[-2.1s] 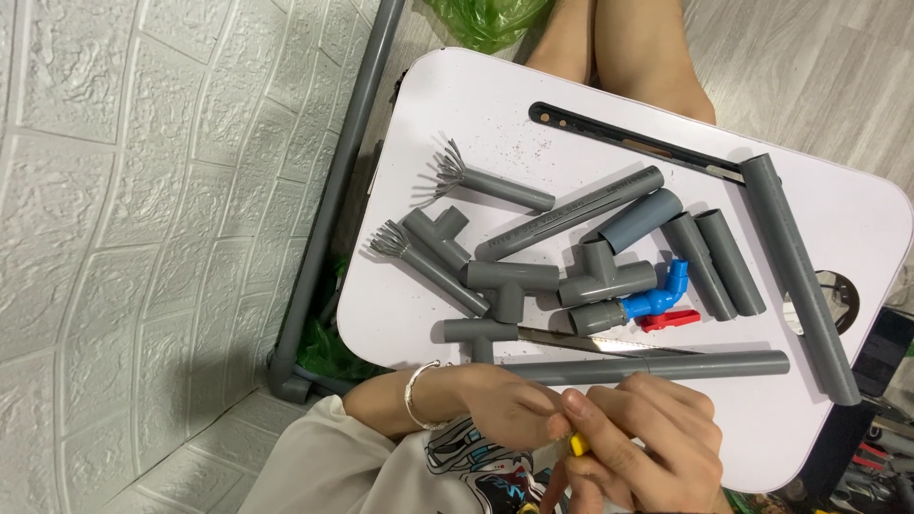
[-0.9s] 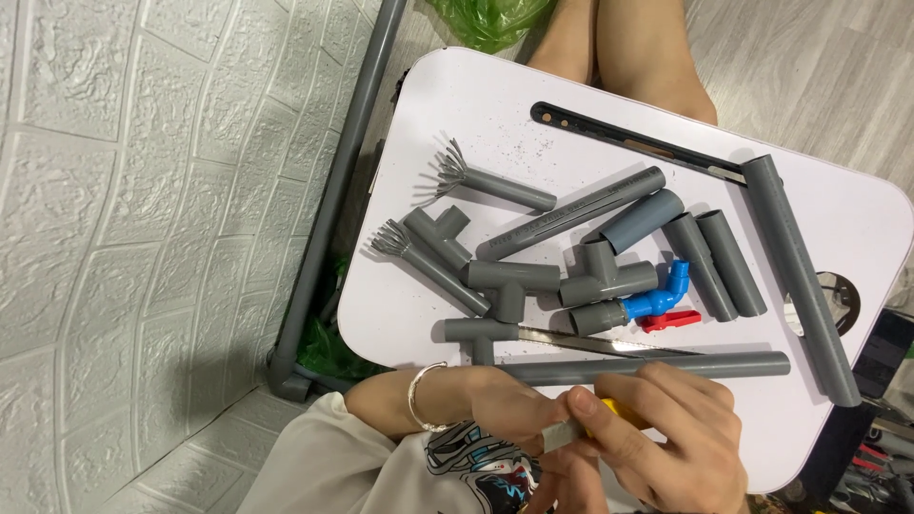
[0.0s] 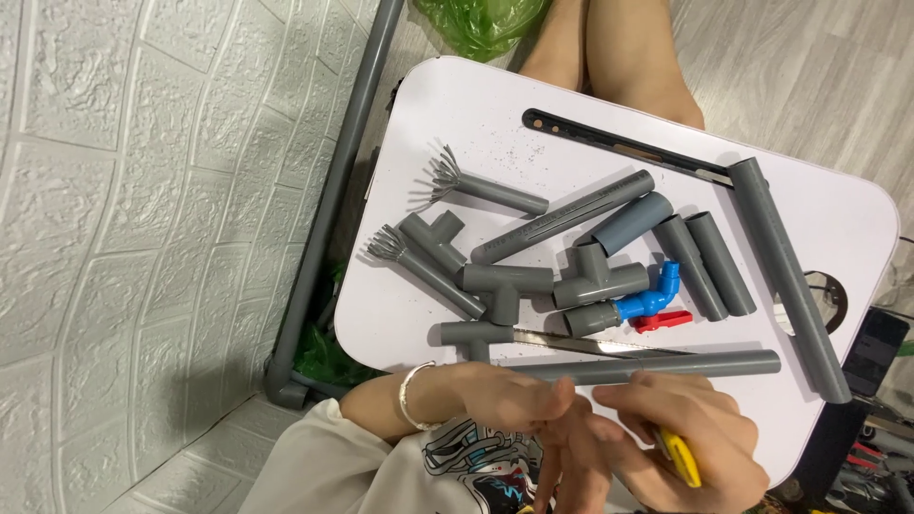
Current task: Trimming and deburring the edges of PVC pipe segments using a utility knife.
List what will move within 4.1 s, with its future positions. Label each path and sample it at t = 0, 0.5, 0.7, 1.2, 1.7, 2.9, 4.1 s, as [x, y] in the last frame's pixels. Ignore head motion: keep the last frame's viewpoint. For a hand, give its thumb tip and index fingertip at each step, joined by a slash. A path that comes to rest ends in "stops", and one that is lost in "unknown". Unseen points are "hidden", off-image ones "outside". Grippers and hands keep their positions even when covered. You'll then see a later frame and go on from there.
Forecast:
yellow utility knife: [677, 455] [655, 461] [649, 450] [665, 428] [669, 414] [587, 405] [589, 405]
left hand: [564, 365]/[576, 506] [569, 376]/[601, 413] [576, 374]/[583, 404] [603, 387]/[613, 369] [559, 360]/[574, 392] [573, 369]/[673, 329] [603, 417]/[667, 343]
right hand: [590, 424]/[606, 395] [573, 401]/[588, 383] [578, 395]/[594, 380] [593, 382]/[607, 378] [630, 419]/[642, 368] [547, 411]/[561, 365] [546, 411]/[560, 368]

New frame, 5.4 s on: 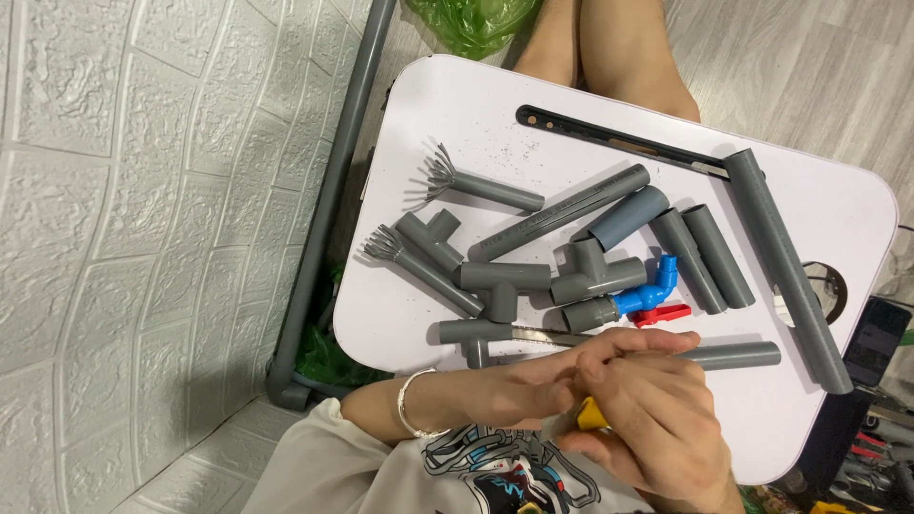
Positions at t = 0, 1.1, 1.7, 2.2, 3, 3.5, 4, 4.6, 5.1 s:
left hand: [569, 404]/[674, 344] [577, 376]/[641, 296] [577, 375]/[643, 300] [579, 377]/[640, 302] [585, 385]/[610, 305] [576, 383]/[610, 307] [588, 401]/[613, 302] stops
right hand: [554, 440]/[581, 373] [558, 414]/[576, 357] [555, 412]/[569, 369] [559, 415]/[570, 373] [559, 412]/[572, 376] [561, 410]/[569, 376] [555, 430]/[588, 377] stops

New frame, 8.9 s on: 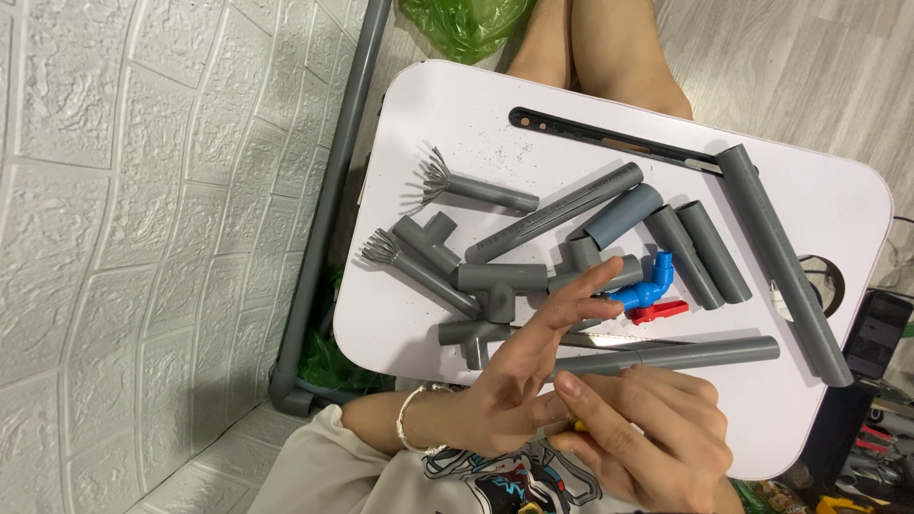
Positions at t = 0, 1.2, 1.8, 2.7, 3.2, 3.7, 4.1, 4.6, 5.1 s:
yellow utility knife: [584, 425] [584, 424] [636, 389] [587, 416] stops
left hand: [582, 393]/[620, 309] [575, 399]/[619, 308] [563, 372]/[624, 310] [574, 390]/[632, 318] [576, 392]/[637, 318] [569, 388]/[631, 314] [576, 386]/[627, 311] [573, 383]/[634, 321] [575, 392]/[647, 329]
right hand: [548, 423]/[562, 378] [547, 423]/[560, 383] [593, 403]/[637, 313] [558, 421]/[574, 360] [552, 429]/[568, 368] [550, 424]/[573, 361] [551, 418]/[565, 360] [551, 421]/[561, 369] [554, 419]/[565, 376]

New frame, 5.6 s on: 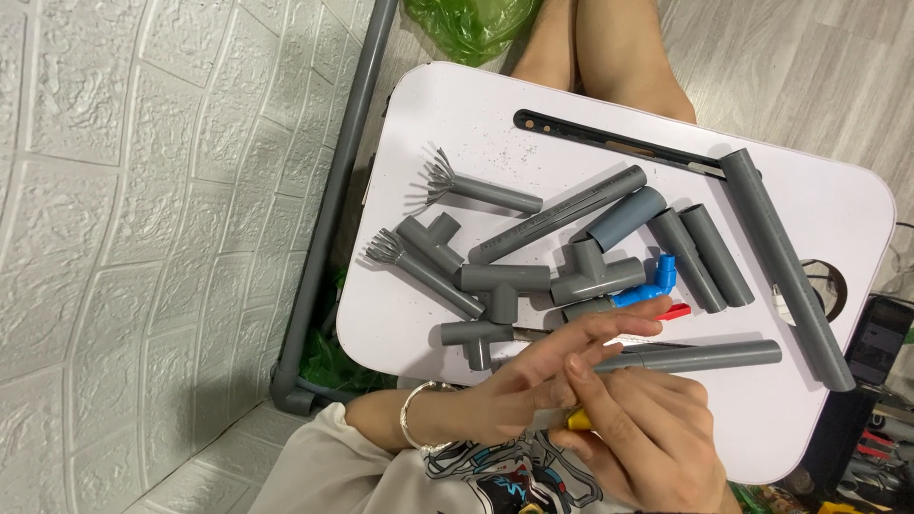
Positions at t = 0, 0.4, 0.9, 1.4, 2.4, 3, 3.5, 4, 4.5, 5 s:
yellow utility knife: [581, 420] [583, 415] [584, 422] [585, 428] [585, 430] [583, 437] [581, 437] [580, 440] stops
left hand: [573, 383]/[655, 333] [575, 389]/[664, 345] [569, 395]/[671, 354] [584, 410]/[672, 357] [586, 405]/[655, 333] [586, 414]/[649, 330] [599, 403]/[637, 332] [583, 413]/[637, 335] [566, 402]/[632, 329] [593, 427]/[641, 322]
right hand: [546, 429]/[568, 367] [552, 427]/[571, 369] [555, 427]/[565, 378] [554, 436]/[561, 384] [553, 438]/[566, 377] [552, 442]/[561, 384] [553, 440]/[559, 385] [552, 444]/[554, 388] [551, 444]/[555, 392] [552, 452]/[568, 381]

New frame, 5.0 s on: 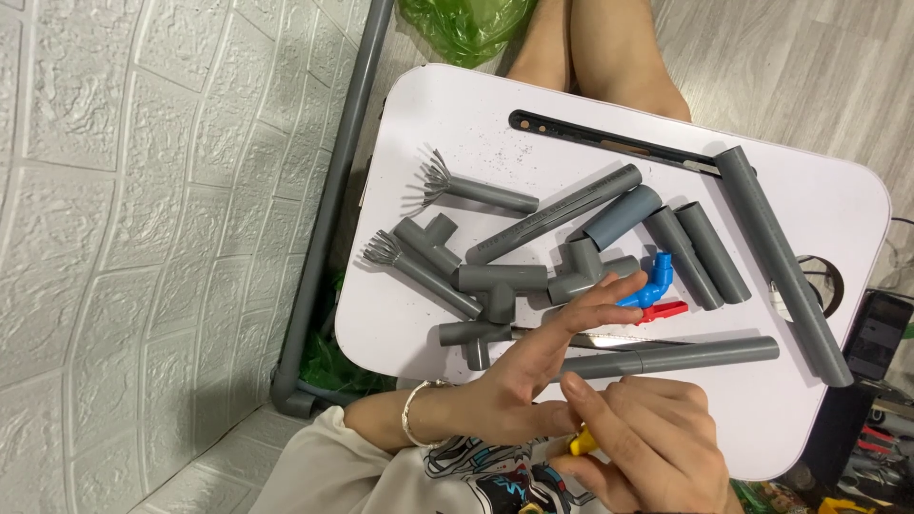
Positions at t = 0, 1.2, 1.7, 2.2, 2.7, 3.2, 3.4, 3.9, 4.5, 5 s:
yellow utility knife: [584, 441] [578, 445] [578, 445] [579, 449] [611, 440] [593, 439] [591, 438] [598, 429] [599, 431] [616, 431]
left hand: [589, 425]/[636, 319] [586, 416]/[624, 324] [582, 422]/[620, 325] [582, 420]/[613, 320] [557, 439]/[603, 299] [568, 425]/[654, 337] [570, 427]/[659, 339] [577, 417]/[655, 331] [577, 427]/[651, 328] [571, 411]/[646, 326]
right hand: [550, 451]/[565, 380] [552, 444]/[552, 391] [552, 444]/[551, 390] [554, 450]/[549, 395] [577, 450]/[585, 384] [561, 454]/[573, 393] [558, 448]/[570, 386] [565, 436]/[579, 390] [568, 431]/[574, 391] [578, 442]/[595, 371]

